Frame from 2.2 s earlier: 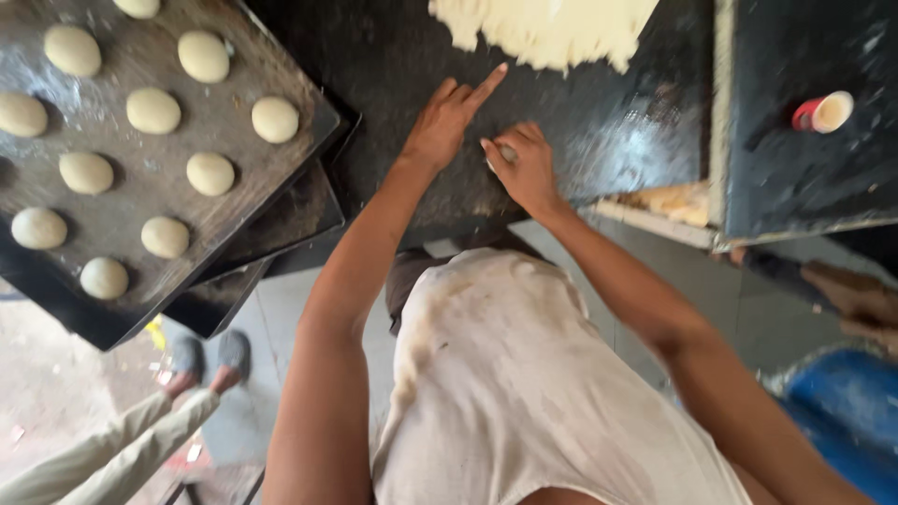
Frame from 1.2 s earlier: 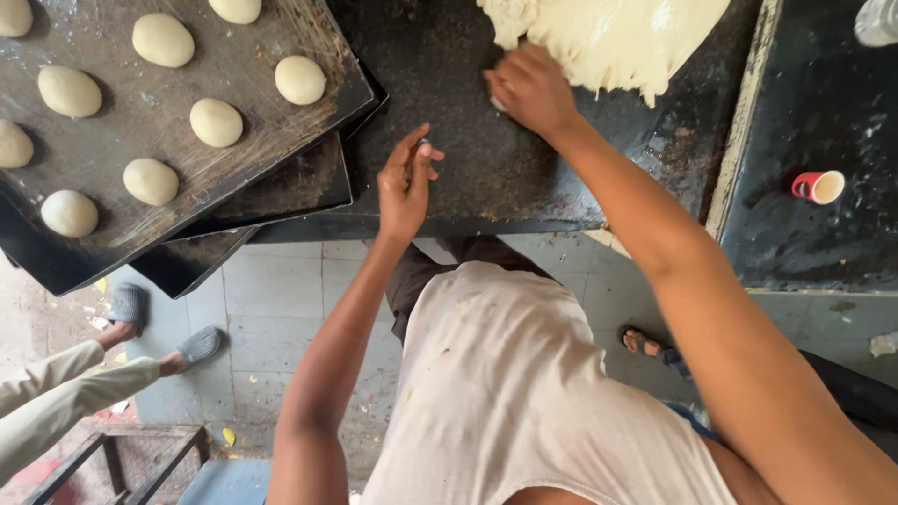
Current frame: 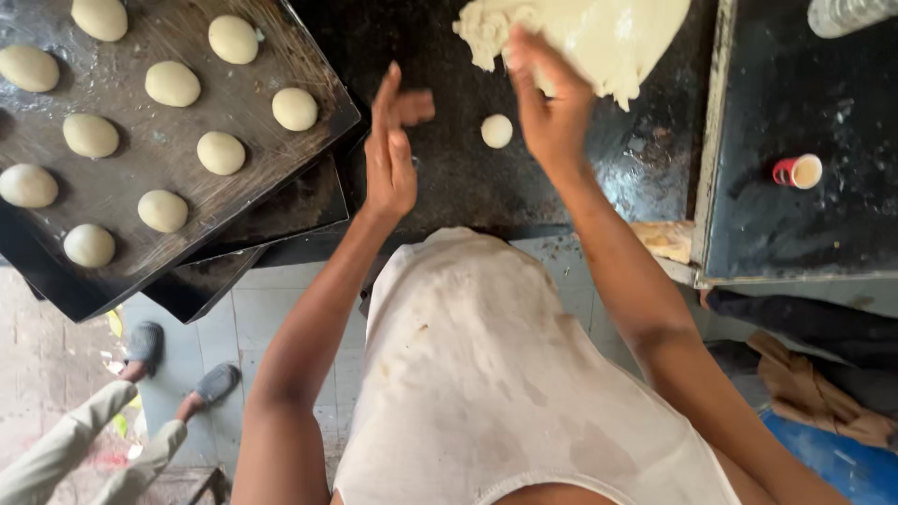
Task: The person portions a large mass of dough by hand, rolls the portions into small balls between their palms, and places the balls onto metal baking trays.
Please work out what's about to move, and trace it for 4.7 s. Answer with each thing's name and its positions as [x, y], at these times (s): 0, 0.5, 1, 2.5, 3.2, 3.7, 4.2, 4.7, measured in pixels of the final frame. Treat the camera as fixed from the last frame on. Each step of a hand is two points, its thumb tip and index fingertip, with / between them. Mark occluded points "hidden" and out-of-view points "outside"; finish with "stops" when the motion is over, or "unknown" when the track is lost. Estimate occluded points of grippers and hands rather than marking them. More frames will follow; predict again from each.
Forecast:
small dough ball: [497, 130] [455, 137] [400, 145] hidden hidden outside [170, 11] [170, 11]
left hand: [396, 143]/[394, 75] [393, 191]/[382, 144] [315, 155]/[373, 93] [252, 63]/outside unknown
right hand: [520, 69]/[520, 49] [440, 147]/[453, 142] [362, 144]/[370, 136] [351, 151]/[367, 158] unknown

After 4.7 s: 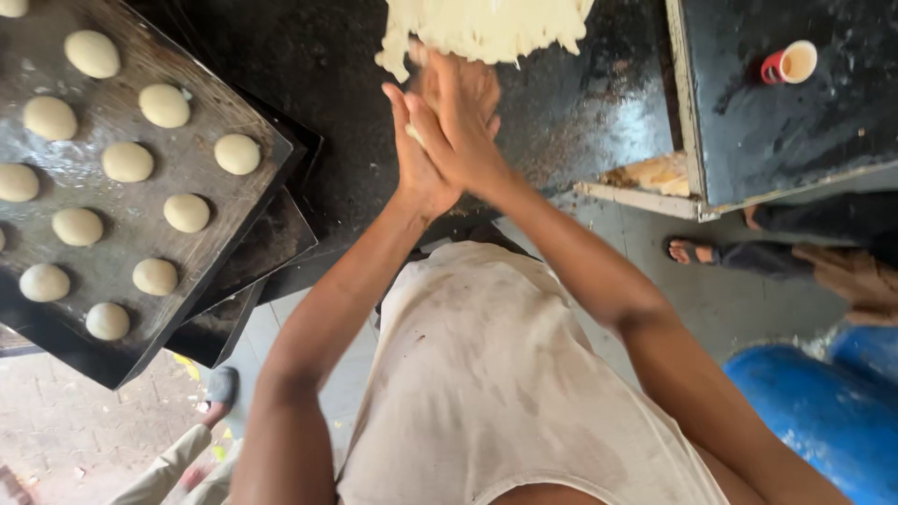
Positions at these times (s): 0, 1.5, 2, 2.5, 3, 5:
small dough ball: [415, 135] [538, 129] [537, 113] [536, 96] [476, 119] hidden
left hand: [388, 81]/[436, 50] [490, 77]/[486, 64] unknown
right hand: [424, 97]/[425, 66] [552, 143]/[576, 119] unknown

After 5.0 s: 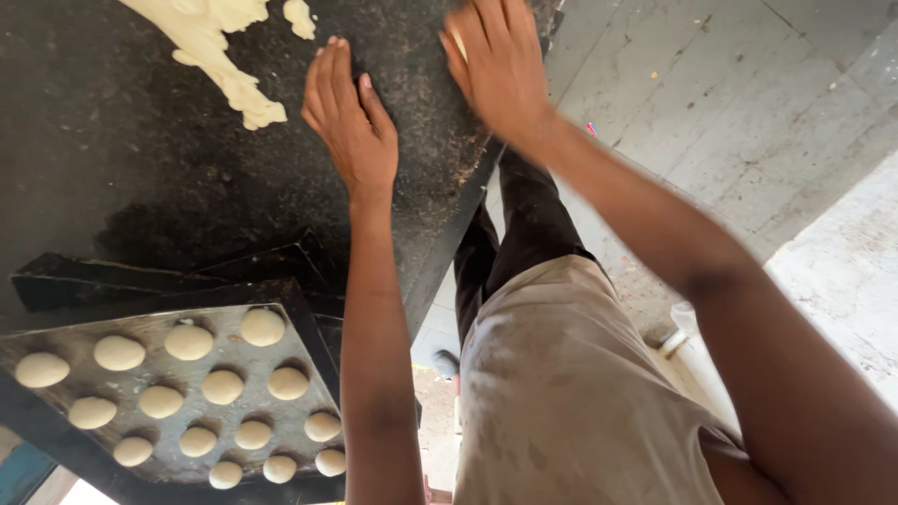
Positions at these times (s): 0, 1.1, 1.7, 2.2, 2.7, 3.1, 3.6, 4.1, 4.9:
small dough ball: hidden hidden hidden hidden [422, 36] [420, 120] [417, 236] outside outside
left hand: [365, 75]/[344, 38] [365, 69]/[346, 21] [369, 66]/[345, 19] [371, 70]/[348, 23] [356, 88]/[348, 34] [350, 125]/[320, 88] [346, 268]/[349, 176] outside outside

